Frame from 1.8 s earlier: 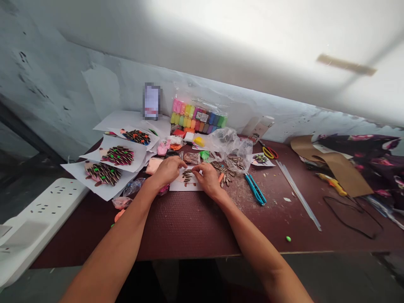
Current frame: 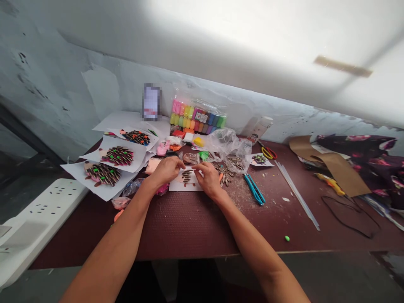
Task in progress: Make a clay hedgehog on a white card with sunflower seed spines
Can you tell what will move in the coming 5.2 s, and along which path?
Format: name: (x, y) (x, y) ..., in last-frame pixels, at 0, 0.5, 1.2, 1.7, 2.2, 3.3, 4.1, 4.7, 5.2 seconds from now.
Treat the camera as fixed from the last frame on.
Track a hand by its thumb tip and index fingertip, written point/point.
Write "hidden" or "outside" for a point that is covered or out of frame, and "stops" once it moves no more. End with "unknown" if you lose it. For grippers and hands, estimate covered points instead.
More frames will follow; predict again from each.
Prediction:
orange clay strip: (221, 177) (221, 177) (221, 177) (221, 177) (221, 177) hidden (210, 169) (208, 169) hidden
right hand: (195, 170)/(190, 169) (196, 172)/(186, 171) (192, 172)/(191, 173) (191, 172)/(190, 173) (192, 171)/(193, 171) (217, 164)/(216, 164) (208, 165)/(208, 166) (207, 165)/(208, 167) (206, 166)/(204, 163)

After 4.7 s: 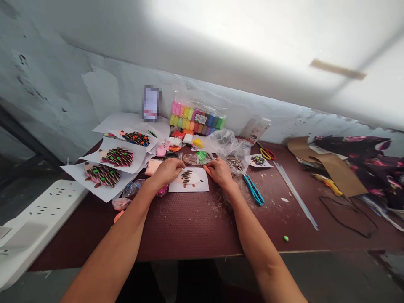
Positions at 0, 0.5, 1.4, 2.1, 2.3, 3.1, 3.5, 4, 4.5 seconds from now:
striped sunflower seed: hidden (204, 166) (195, 172) (193, 171) (193, 171) (192, 172) hidden hidden hidden
right hand: (206, 166)/(207, 168) (205, 166)/(204, 164) (198, 172)/(195, 172) (196, 171)/(193, 172) (196, 171)/(193, 172) (196, 172)/(191, 174) (203, 170)/(201, 172) (209, 167)/(209, 171) (208, 164)/(209, 166)

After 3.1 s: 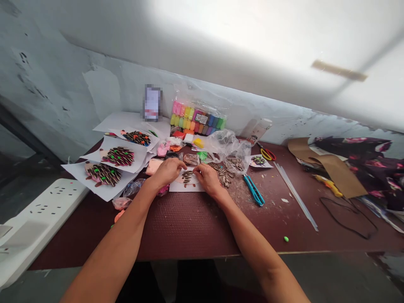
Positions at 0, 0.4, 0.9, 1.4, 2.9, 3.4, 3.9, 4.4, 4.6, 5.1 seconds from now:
right hand: (196, 171)/(192, 173) (204, 170)/(201, 172) (209, 167)/(210, 171) (209, 164)/(209, 166) (200, 170)/(197, 170) (198, 170)/(195, 170) (197, 170)/(194, 171) (196, 170)/(193, 171) (196, 170)/(193, 171) (213, 166)/(210, 167)

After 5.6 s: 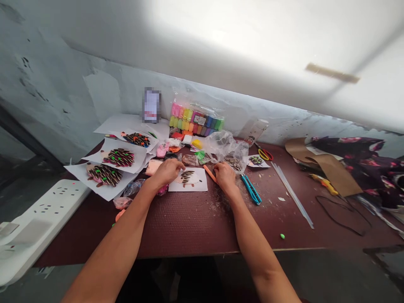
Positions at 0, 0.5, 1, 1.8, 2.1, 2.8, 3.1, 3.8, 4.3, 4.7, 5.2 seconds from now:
striped sunflower seed: hidden (202, 166) (193, 174) (192, 175) (191, 175) (191, 175) hidden hidden hidden hidden hidden
right hand: (216, 168)/(214, 170) (204, 166)/(202, 167) (196, 174)/(193, 175) (194, 174)/(191, 177) (194, 174)/(190, 176) (192, 174)/(189, 177) (196, 173)/(195, 173) (211, 168)/(210, 166) (211, 168)/(210, 169) (216, 164)/(215, 164) (213, 165)/(210, 163)

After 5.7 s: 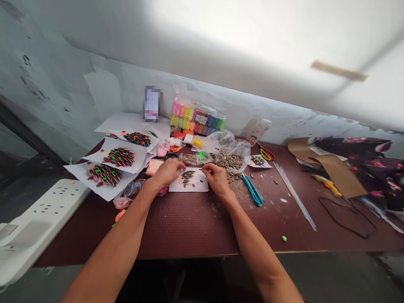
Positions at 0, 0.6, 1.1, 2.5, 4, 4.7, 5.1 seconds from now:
striped sunflower seed: hidden hidden hidden hidden (198, 165) (196, 173) (194, 174)

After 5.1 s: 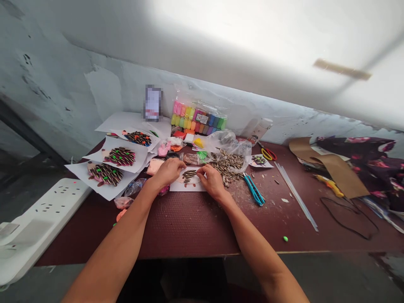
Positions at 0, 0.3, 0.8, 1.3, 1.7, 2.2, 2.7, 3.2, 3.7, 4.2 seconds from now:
striped sunflower seed: hidden hidden hidden hidden hidden hidden hidden (205, 166) (198, 172) (198, 173)
right hand: (199, 173)/(196, 175) (198, 174)/(195, 175) (198, 174)/(195, 175) (209, 167)/(207, 170) (214, 167)/(211, 167) (206, 164)/(205, 163) (207, 164)/(208, 165) (208, 165)/(207, 166) (200, 172)/(197, 173) (201, 173)/(199, 174)

